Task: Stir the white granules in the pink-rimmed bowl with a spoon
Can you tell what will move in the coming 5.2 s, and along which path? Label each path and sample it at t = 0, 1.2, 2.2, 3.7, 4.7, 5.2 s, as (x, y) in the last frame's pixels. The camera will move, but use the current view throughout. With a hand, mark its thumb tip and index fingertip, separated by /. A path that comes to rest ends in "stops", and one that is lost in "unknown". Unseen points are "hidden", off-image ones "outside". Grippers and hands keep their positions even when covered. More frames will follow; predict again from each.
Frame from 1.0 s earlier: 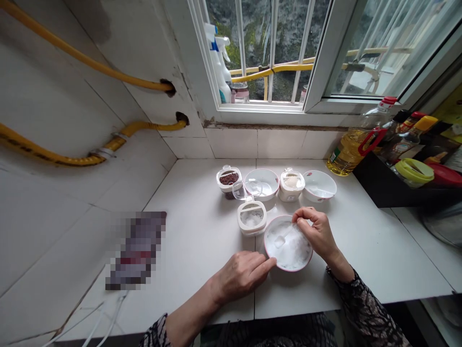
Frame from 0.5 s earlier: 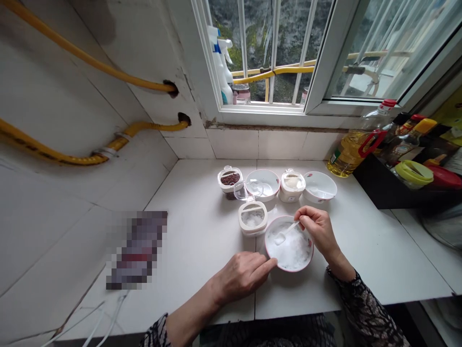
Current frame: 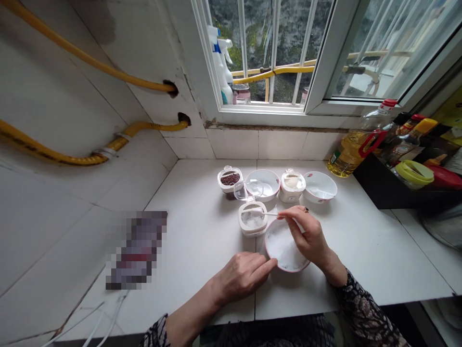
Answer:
small white plastic spoon: (267, 214) (283, 231) (262, 221) (285, 228) (289, 233) (287, 238)
right hand: (288, 219)/(277, 217) (298, 219)/(291, 225) (285, 224)/(271, 225) (299, 216)/(294, 220) (303, 220)/(296, 227) (297, 225)/(292, 233)

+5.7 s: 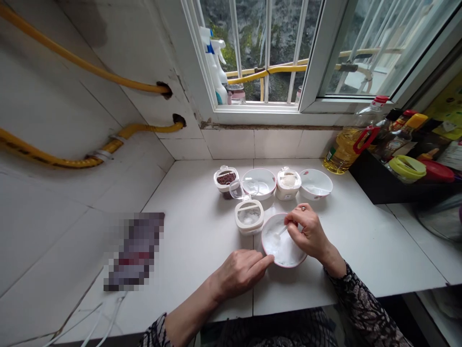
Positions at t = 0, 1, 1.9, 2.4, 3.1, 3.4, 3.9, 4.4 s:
small white plastic spoon: (282, 230) (283, 228) (285, 218) (260, 218) (277, 231) stops
right hand: (291, 222)/(286, 229) (297, 216)/(292, 218) (298, 209)/(294, 211) (278, 218)/(269, 220) (288, 222)/(281, 228) (294, 215)/(287, 222) (290, 218)/(285, 224) (289, 219)/(283, 224)

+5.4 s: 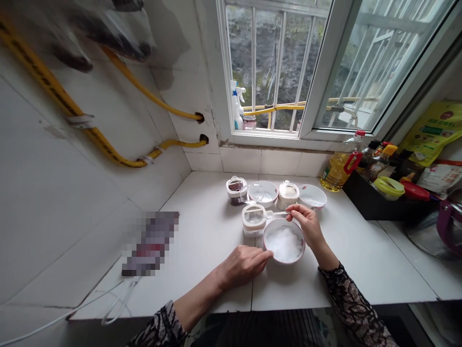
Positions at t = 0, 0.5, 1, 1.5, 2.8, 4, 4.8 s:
small white plastic spoon: (278, 213) (279, 213) (281, 239) (286, 230) (278, 232) (271, 209) (277, 231)
right hand: (290, 210)/(286, 211) (292, 212)/(286, 213) (288, 227)/(285, 233) (296, 219)/(292, 222) (287, 223)/(282, 229) (285, 212)/(280, 211) (286, 224)/(279, 228)

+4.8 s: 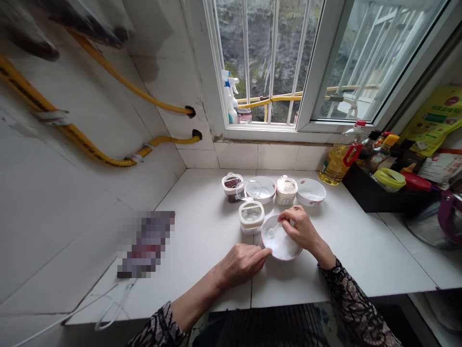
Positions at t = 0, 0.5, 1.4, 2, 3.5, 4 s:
small white plastic spoon: (275, 227) (278, 227) (274, 214) (270, 211) (275, 215) (260, 214)
right hand: (284, 220)/(278, 225) (290, 218)/(284, 221) (288, 209)/(284, 210) (287, 211)/(278, 212) (288, 209)/(283, 210) (278, 215)/(267, 218)

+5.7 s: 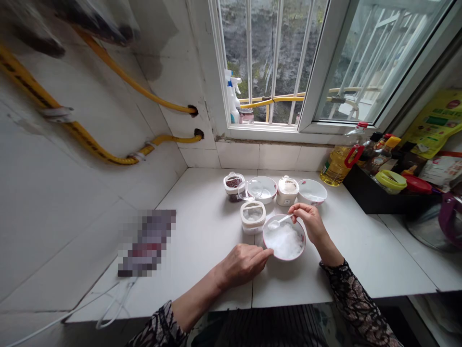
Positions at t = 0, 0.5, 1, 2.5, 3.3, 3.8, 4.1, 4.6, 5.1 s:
small white plastic spoon: (281, 222) (259, 214) (287, 225) (286, 227) (281, 215) (260, 212) (283, 220) (279, 228) (282, 225)
right hand: (293, 211)/(289, 214) (278, 215)/(267, 218) (296, 215)/(292, 222) (297, 214)/(293, 218) (292, 209)/(289, 209) (277, 214)/(267, 218) (294, 212)/(289, 217) (291, 218)/(286, 223) (295, 214)/(290, 218)

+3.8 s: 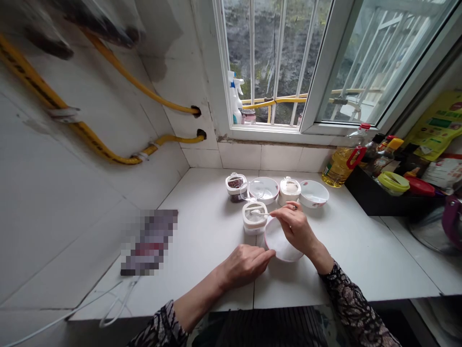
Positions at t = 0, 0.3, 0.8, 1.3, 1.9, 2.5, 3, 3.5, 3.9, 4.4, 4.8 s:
small white plastic spoon: (262, 213) (285, 221) (281, 229) (284, 226) (284, 222) (261, 215) (278, 229) (281, 227) (278, 229) (281, 227) (282, 226)
right hand: (279, 215)/(270, 219) (296, 213)/(291, 218) (292, 219)/(288, 224) (297, 215)/(292, 219) (297, 212)/(293, 215) (279, 217)/(268, 220) (286, 221)/(281, 226) (294, 216)/(288, 220) (289, 218)/(283, 224) (293, 217)/(288, 220) (294, 215)/(289, 218)

